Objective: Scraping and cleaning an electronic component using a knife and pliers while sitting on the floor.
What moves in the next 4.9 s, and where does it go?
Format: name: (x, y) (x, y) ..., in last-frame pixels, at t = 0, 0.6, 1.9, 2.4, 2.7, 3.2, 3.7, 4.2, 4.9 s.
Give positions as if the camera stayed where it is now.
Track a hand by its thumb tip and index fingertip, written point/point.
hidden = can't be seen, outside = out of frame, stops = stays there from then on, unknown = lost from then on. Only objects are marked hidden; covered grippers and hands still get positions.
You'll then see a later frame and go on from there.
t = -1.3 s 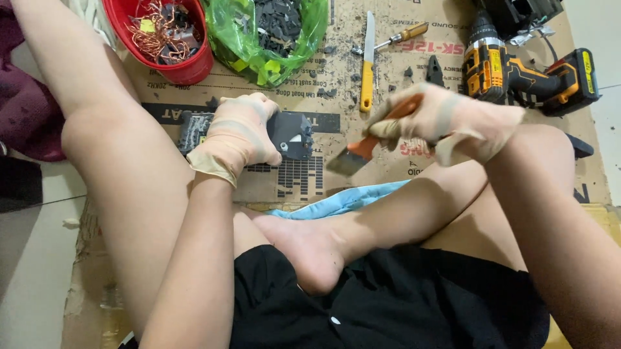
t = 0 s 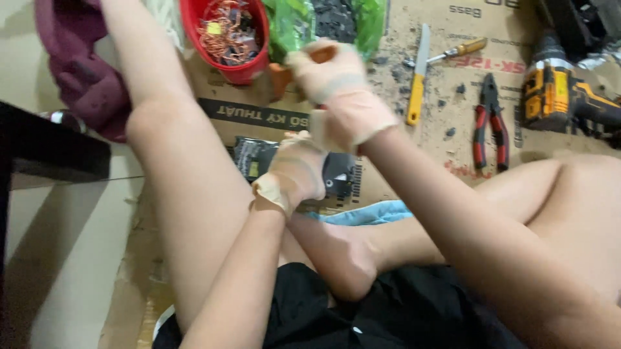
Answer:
orange-handled paintbrush: (289, 71) (318, 86) (569, 103) (614, 96) (597, 96) (612, 93) stops
black rectangular electronic component: (294, 170) (296, 172) (260, 162) stops
yellow-handled knife: (418, 76) (418, 76) (418, 76) (422, 78) (413, 86) (444, 42) (448, 23) (457, 96) (469, 89)
amber-handled screwdriver: (454, 52) (454, 52) (454, 52) (454, 52) (454, 52) (458, 61) (468, 28) (471, 116) (481, 107)
left hand: (314, 196)/(312, 159) (315, 187)/(323, 150) (394, 118)/(382, 106) (465, 90)/(448, 87) (468, 83)/(454, 78) (468, 58)/(455, 50) (481, 40)/(470, 37) (497, 131)/(466, 117) (495, 125)/(470, 115)
right hand: (303, 58)/(300, 56) (318, 83)/(317, 86) (597, 103)/(591, 104) outside outside/(620, 107) outside outside outside/(617, 102) (615, 122)/(609, 118)

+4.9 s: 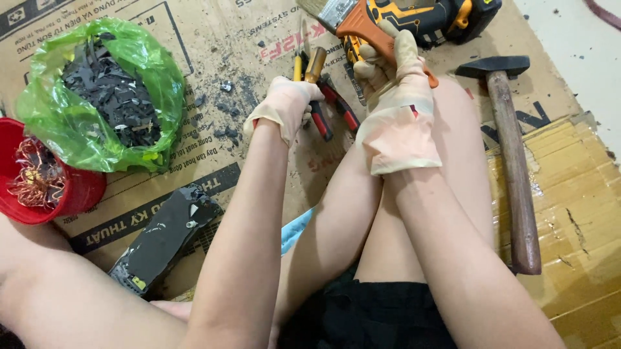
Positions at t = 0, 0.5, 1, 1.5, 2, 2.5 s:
orange-handled paintbrush: (365, 27) (333, 94) (280, 135) (239, 154) (229, 152) (192, 129)
yellow-handled knife: (299, 56) (102, 125) (32, 196) (59, 188) (86, 183) (88, 182)
amber-handled screwdriver: (313, 72) (153, 135) (98, 190) (121, 186) (142, 182) (145, 180)
red and black pliers: (324, 95) (181, 146) (132, 202) (152, 199) (173, 198) (169, 192)
left hand: (318, 96)/(298, 94) (179, 150)/(171, 149) (126, 201)/(115, 203) (146, 199)/(135, 197) (165, 194)/(153, 192) (164, 192)/(155, 193)
right hand: (387, 56)/(388, 48) (323, 96)/(334, 99) (245, 120)/(251, 109) (223, 157)/(237, 148) (220, 141)/(233, 138) (168, 102)/(175, 96)

